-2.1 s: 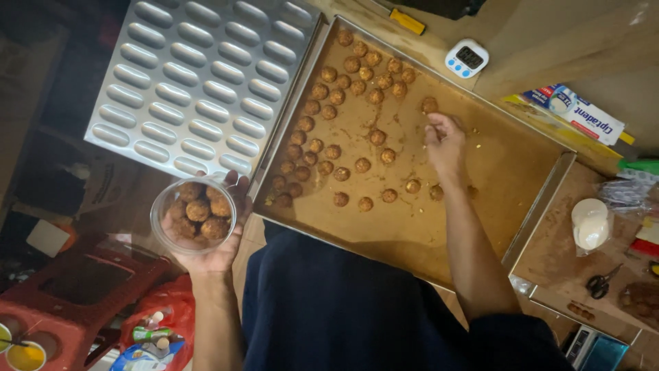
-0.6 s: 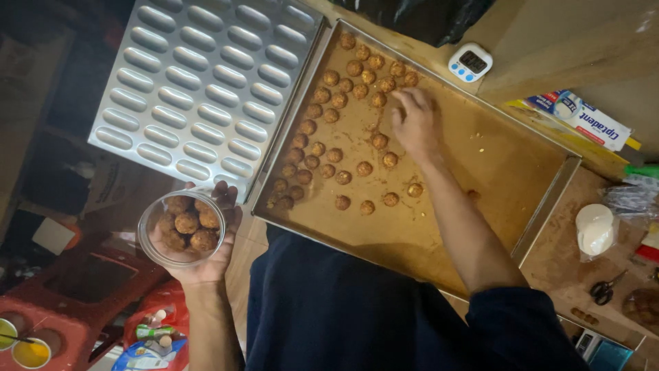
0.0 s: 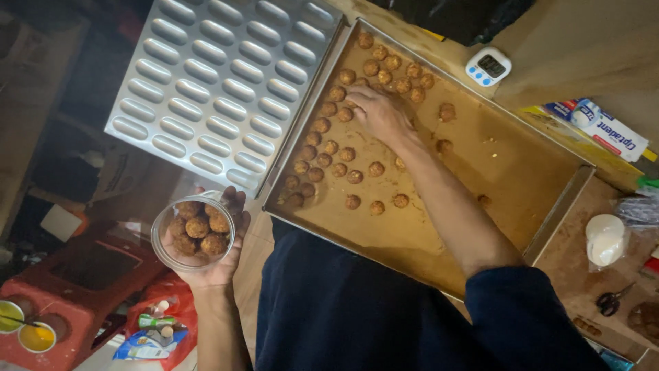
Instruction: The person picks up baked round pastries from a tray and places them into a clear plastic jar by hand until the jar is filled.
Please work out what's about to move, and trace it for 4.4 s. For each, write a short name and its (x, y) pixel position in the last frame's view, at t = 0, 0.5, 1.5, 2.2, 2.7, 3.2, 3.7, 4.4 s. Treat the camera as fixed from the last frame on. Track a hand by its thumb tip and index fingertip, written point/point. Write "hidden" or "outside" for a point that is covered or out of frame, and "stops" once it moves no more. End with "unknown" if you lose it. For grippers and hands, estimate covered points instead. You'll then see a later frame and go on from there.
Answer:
clear plastic jar: (196, 231) (198, 229) (199, 229) (200, 229) (201, 227) (201, 228) (209, 228) (304, 212)
left hand: (165, 219)/(198, 189) (166, 221)/(202, 189) (167, 224)/(202, 189) (167, 223)/(206, 188) (168, 222)/(205, 185) (168, 224)/(205, 188) (173, 223)/(211, 186) (259, 193)/(300, 169)
right hand: (355, 110)/(344, 97) (357, 107)/(346, 100) (360, 107)/(345, 98) (359, 104)/(344, 98) (354, 111)/(339, 102) (366, 110)/(344, 102) (378, 122)/(354, 109) (409, 153)/(401, 141)

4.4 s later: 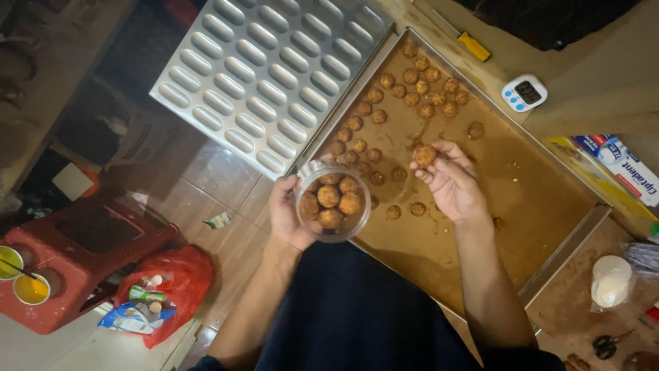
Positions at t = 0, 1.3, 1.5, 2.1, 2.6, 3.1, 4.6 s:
clear plastic jar: (332, 201) (356, 207) (354, 206) (355, 205) (354, 203) (358, 206) (251, 238)
round baked pastry: (424, 155) (357, 201) (355, 202) (355, 202) (372, 205) hidden hidden
left hand: (292, 175)/(333, 159) (323, 179)/(354, 164) (322, 179)/(354, 163) (323, 178)/(355, 163) (321, 176)/(355, 159) (315, 186)/(347, 165) (225, 225)/(257, 197)
right hand: (439, 160)/(434, 147) (356, 209)/(363, 190) (354, 214)/(358, 190) (356, 213)/(356, 193) (369, 217)/(370, 198) (423, 192)/(429, 177) (448, 213)/(450, 203)

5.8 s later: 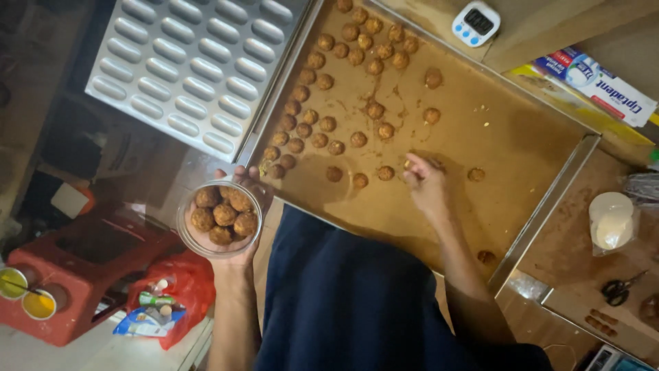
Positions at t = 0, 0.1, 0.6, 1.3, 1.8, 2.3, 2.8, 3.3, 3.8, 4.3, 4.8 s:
clear plastic jar: (220, 216) (220, 209) (174, 196) (179, 181) (194, 181) (200, 180) (204, 183) (207, 182) (200, 183) (200, 197) (235, 211)
left hand: (191, 200)/(219, 175) (191, 193)/(216, 170) (149, 182)/(174, 148) (158, 164)/(181, 139) (171, 162)/(195, 142) (177, 159)/(203, 137) (178, 163)/(205, 141) (181, 161)/(209, 137) (173, 168)/(201, 140) (168, 181)/(194, 160) (198, 191)/(229, 170)
right hand: (407, 169)/(411, 155) (402, 174)/(404, 155) (382, 179)/(383, 164) (331, 189)/(330, 169) (331, 185)/(324, 165) (379, 174)/(380, 156) (362, 175)/(360, 163) (350, 192)/(350, 180) (400, 166)/(403, 152) (398, 141)/(396, 130) (334, 130)/(329, 119)

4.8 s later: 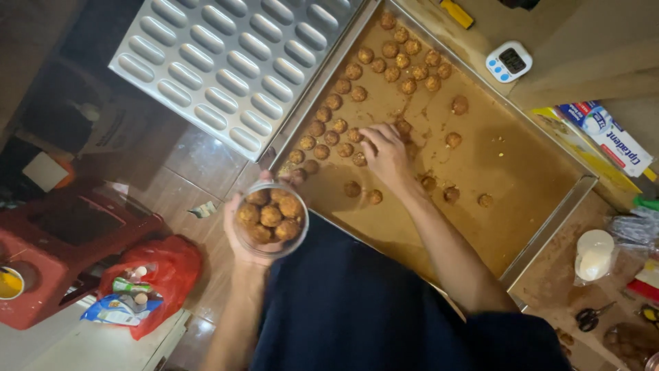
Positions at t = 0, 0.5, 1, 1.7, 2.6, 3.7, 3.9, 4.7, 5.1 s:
clear plastic jar: (271, 217) (272, 220) (271, 219) (266, 222) (228, 216) stops
left hand: (235, 194)/(268, 174) (239, 197)/(268, 177) (236, 196)/(265, 175) (237, 196)/(267, 176) (206, 195)/(231, 171) (205, 192)/(234, 166) (205, 189)/(236, 165) (212, 192)/(240, 167) (214, 188)/(239, 168)
right hand: (365, 143)/(363, 131) (356, 144)/(353, 127) (365, 143)/(361, 131) (375, 146)/(366, 135) (332, 162)/(310, 149) (432, 102)/(436, 82) (439, 93)/(448, 71) (424, 88)/(438, 67) (407, 64)/(409, 46)

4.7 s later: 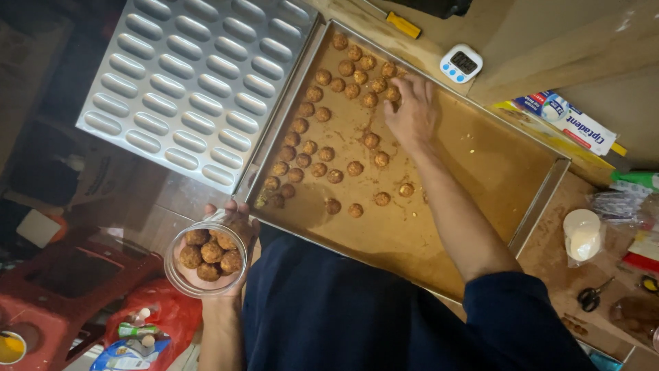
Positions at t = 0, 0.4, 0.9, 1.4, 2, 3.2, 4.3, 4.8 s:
left hand: (183, 239)/(210, 209) (187, 233)/(210, 209) (176, 236)/(195, 215) (175, 232)/(193, 212) (172, 238)/(193, 212) (175, 237)/(195, 211) (173, 237)/(197, 213) (167, 240)/(193, 213)
right hand: (385, 105)/(395, 84) (364, 85)/(363, 68) (355, 86)/(343, 69) (354, 83)/(341, 67) (323, 103)/(311, 97) (322, 110)/(312, 98) stops

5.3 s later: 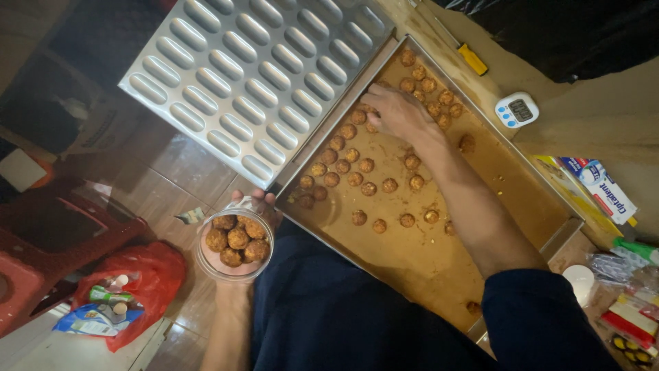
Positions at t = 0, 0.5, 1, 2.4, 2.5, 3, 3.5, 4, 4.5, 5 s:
clear plastic jar: (236, 242) (241, 240) (303, 221) (352, 215) (351, 215) (351, 217) (353, 219) (359, 223) (367, 224) (368, 223)
round baked pastry: hidden (384, 98) (412, 137) (361, 202) (361, 203) (361, 207) (358, 196) (359, 200) (368, 202) (370, 201)
left hand: (208, 216)/(238, 197) (211, 215)/(242, 192) (268, 192)/(301, 174) (317, 188)/(340, 174) (316, 188)/(342, 173) (317, 188)/(344, 174) (323, 184)/(354, 176) (326, 186)/(356, 176) (338, 186)/(369, 176) (340, 186)/(369, 177)
right hand: (371, 117)/(363, 101) (379, 109)/(377, 94) (426, 144)/(417, 126) (372, 217)/(373, 204) (368, 220)/(370, 203) (365, 225)/(366, 208) (388, 236)/(388, 221) (419, 227)/(430, 209) (409, 259)/(418, 245) (408, 257)/(408, 240)

